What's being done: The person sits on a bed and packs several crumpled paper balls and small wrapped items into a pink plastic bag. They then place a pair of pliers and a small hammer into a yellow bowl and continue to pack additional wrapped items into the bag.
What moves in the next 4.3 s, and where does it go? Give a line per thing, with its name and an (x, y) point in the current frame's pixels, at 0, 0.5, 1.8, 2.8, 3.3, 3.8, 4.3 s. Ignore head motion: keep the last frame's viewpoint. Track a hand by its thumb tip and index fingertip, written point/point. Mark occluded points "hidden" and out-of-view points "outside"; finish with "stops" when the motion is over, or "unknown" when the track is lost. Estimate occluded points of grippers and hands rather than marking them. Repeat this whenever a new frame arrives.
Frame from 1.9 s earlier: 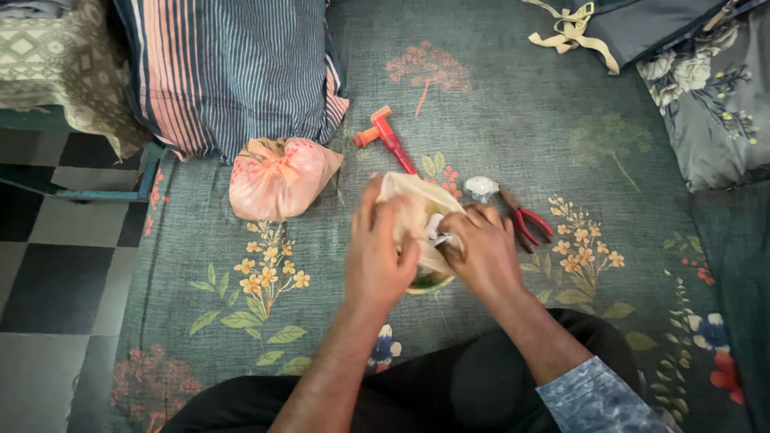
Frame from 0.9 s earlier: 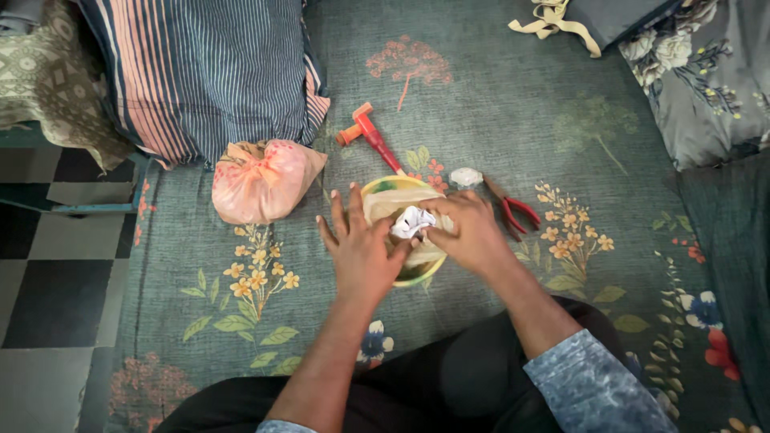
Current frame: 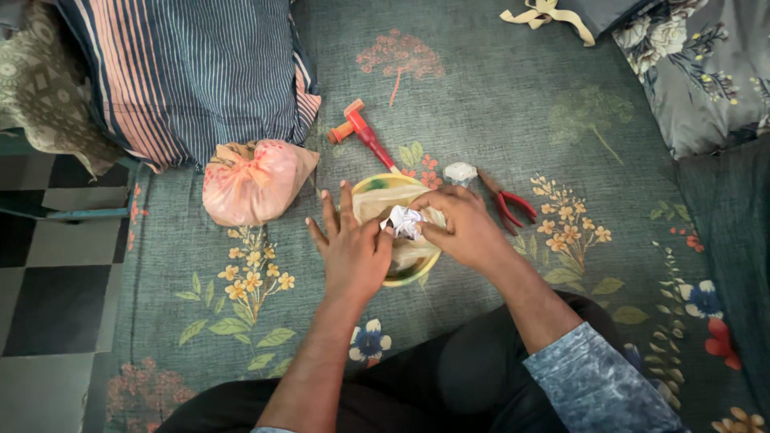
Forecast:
translucent beige plastic bag: (397, 223) (400, 230) (400, 216) (406, 208) (392, 205) (388, 205) (381, 210)
crumpled white paper packet of screws: (404, 223) (409, 223) (414, 225) (415, 214) (404, 211) (398, 211) (393, 206)
left hand: (389, 232)/(385, 223) (388, 235)/(383, 230) (400, 239)/(391, 223) (404, 233)/(396, 212) (395, 226)/(389, 204) (399, 232)/(381, 198) (397, 233)/(381, 193)
right hand: (421, 231)/(415, 207) (431, 223)/(417, 206) (426, 243)/(419, 209) (427, 226)/(430, 199) (426, 230)/(420, 199) (424, 218)/(418, 196) (431, 221)/(431, 208)

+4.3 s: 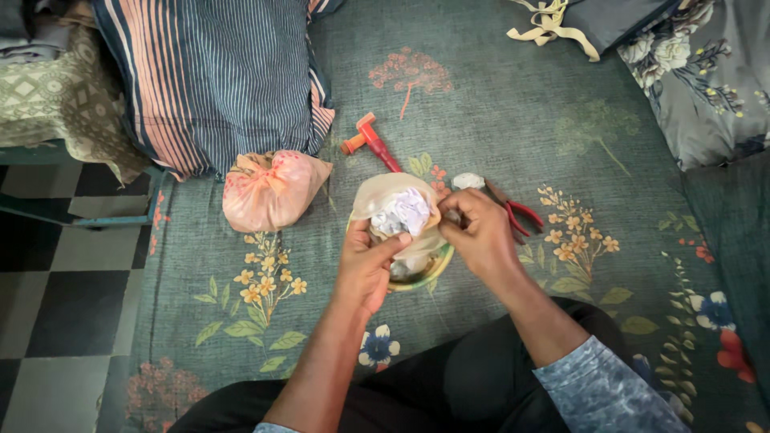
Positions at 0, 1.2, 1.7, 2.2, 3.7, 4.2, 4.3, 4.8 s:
translucent beige plastic bag: (391, 216) (389, 216) (322, 202) (334, 246) (337, 236) stops
crumpled white paper packet of screws: (403, 213) (432, 215) (458, 194) (461, 190) (400, 220) stops
left hand: (407, 238)/(391, 200) (391, 227)/(385, 214) (314, 214)/(283, 188) (327, 248)/(316, 236) (404, 226)/(392, 201) (385, 216)/(389, 195) (373, 216)/(383, 199) (406, 226)/(390, 203)
right hand: (440, 228)/(440, 215) (430, 234)/(440, 184) (474, 198)/(477, 164) (476, 194)/(482, 160) (419, 240)/(421, 226) (425, 229)/(425, 225) (427, 232)/(426, 227) (420, 239)/(416, 216)

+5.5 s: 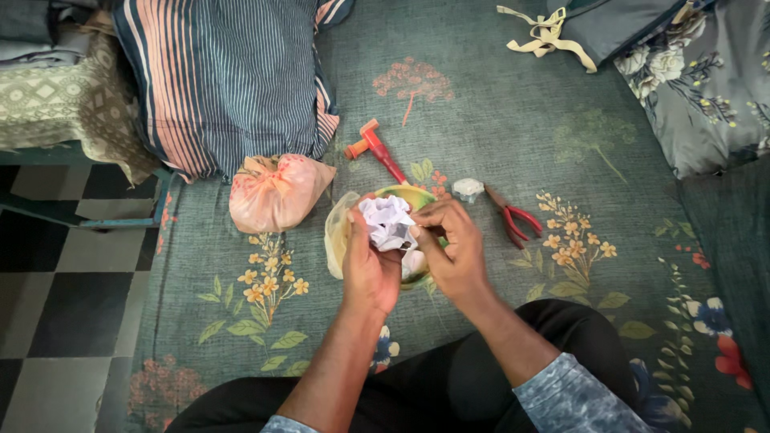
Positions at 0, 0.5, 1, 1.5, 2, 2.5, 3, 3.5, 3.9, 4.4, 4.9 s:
left hand: (350, 213)/(374, 194) (365, 218)/(369, 207) (388, 224)/(378, 197) (409, 248)/(389, 201) (354, 215)/(359, 195) (382, 241)/(365, 200) (374, 245)/(372, 197) (355, 240)/(360, 192) (352, 240)/(358, 193) (353, 239)/(358, 193) (349, 217)/(354, 193)
right hand: (416, 229)/(418, 224) (421, 228)/(423, 220) (439, 212)/(437, 205) (433, 237)/(413, 215) (428, 245)/(421, 236) (418, 245)/(436, 249) (417, 261)/(425, 204) (411, 272)/(424, 202) (408, 275)/(421, 201) (408, 272)/(420, 201) (407, 285)/(408, 214)

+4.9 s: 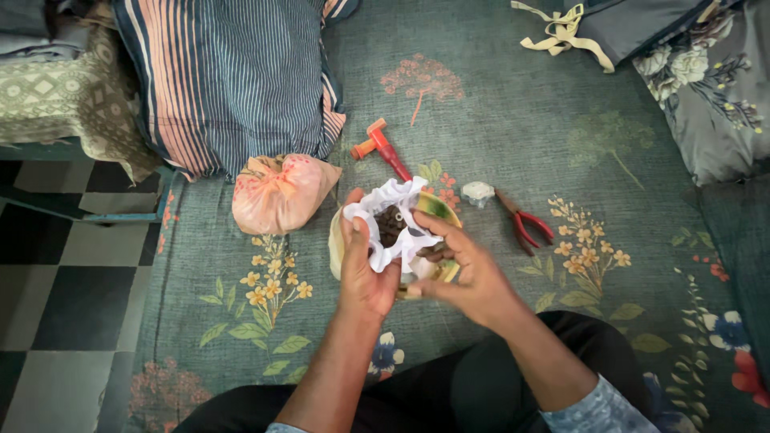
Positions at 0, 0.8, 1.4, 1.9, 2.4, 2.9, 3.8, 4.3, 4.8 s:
translucent beige plastic bag: (337, 243) (337, 243) (337, 243) (337, 243) (337, 243) (337, 243) (361, 193) (370, 174) (461, 325)
crumpled white paper packet of screws: (391, 224) (434, 246) (389, 248) (417, 247) (432, 264) (423, 264) (435, 214) (455, 203) (436, 278)
left hand: (356, 221)/(361, 196) (460, 261)/(421, 210) (360, 217)/(391, 227) (404, 234)/(412, 198) (423, 234)/(426, 211) (411, 225)/(380, 188) (385, 186)/(385, 184) (324, 181)/(348, 158) (423, 313)/(457, 276)
right hand: (416, 293)/(418, 219) (441, 250)/(450, 240) (402, 291)/(392, 246) (416, 277)/(421, 262) (423, 273)/(420, 252) (416, 298)/(417, 223) (436, 231)/(443, 200) (458, 215)/(460, 187) (447, 259)/(425, 240)

